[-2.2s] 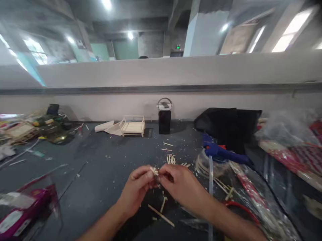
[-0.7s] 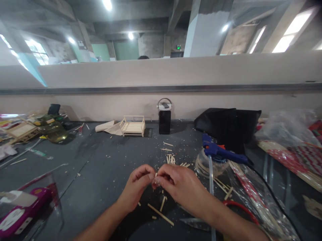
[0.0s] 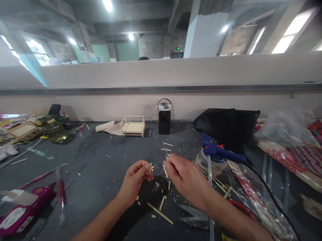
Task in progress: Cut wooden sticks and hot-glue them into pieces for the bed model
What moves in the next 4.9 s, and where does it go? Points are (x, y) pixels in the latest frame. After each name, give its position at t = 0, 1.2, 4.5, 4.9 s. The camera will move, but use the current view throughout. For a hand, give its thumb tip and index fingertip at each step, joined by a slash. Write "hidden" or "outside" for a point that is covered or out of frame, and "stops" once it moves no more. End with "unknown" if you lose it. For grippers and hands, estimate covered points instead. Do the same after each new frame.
small wooden star ornament: (151, 168) (156, 177) (133, 163) (133, 163)
left hand: (150, 165)/(150, 172) (158, 178)/(156, 181) (120, 158)/(121, 164) (152, 159)/(154, 171)
right hand: (166, 163)/(168, 173) (160, 174)/(158, 177) unknown

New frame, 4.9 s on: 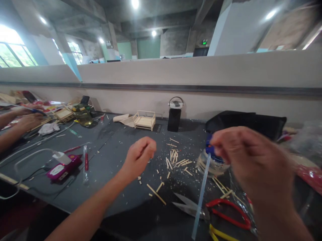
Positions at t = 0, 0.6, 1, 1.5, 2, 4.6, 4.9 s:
left hand: (153, 144)/(153, 154) (163, 150)/(166, 150) (139, 132)/(132, 142) (152, 140)/(172, 132) (135, 138)/(135, 140) (138, 124)/(138, 126) (135, 129)/(135, 129)
right hand: (204, 139)/(205, 141) (182, 147)/(181, 150) (186, 145)/(202, 162) (167, 157)/(166, 162) (184, 148)/(188, 156) (178, 152)/(173, 154) (171, 156)/(167, 158)

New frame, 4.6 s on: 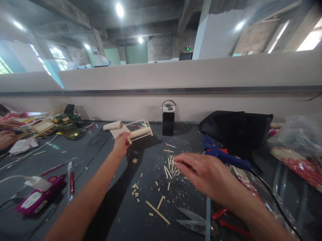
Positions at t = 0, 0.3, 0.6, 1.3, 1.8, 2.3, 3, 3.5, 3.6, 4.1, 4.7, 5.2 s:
small wooden star ornament: (135, 161) (135, 161) (135, 161) (135, 161) (135, 161) (135, 161) (124, 145) (118, 136) (120, 135) stops
wooden stick bed model: (138, 131) (138, 132) (133, 129) (132, 136) (136, 137) (134, 133) stops
left hand: (131, 132)/(131, 134) (128, 139)/(129, 138) (122, 139)/(122, 137) (124, 139)/(123, 138) (124, 150)/(120, 142) (126, 139)/(122, 134) (134, 160)/(134, 160) (116, 134)/(116, 135) (118, 132)/(118, 133) (121, 134)/(120, 134) stops
right hand: (178, 163)/(173, 165) (171, 168)/(167, 170) (166, 172)/(162, 174) (181, 163)/(175, 163) (192, 160)/(186, 160) (193, 162)/(187, 163) (193, 161)/(185, 161) (193, 160)/(186, 161) (194, 159)/(186, 161) (190, 158)/(183, 159) stops

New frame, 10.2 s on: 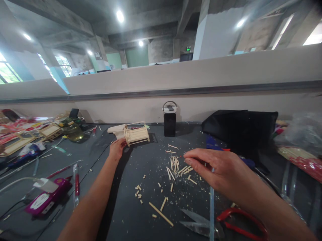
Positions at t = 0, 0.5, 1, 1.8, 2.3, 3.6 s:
right hand: (190, 159)/(184, 160) (191, 158)/(184, 161) (189, 159)/(182, 161) (192, 158)/(185, 159) (191, 158)/(184, 158) (252, 125)/(247, 130)

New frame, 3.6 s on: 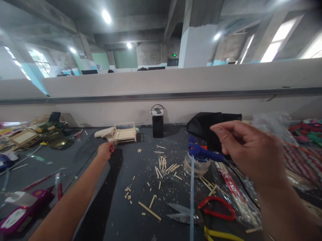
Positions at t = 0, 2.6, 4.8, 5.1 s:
small wooden star ornament: (139, 151) (132, 152) (126, 166) (126, 166)
left hand: (111, 137)/(111, 137) (135, 157)/(136, 154) (125, 168)/(129, 169) (128, 188)/(134, 191)
right hand: (215, 127)/(213, 131) (207, 201)/(202, 195) (198, 209)/(195, 207) (204, 209)/(200, 206)

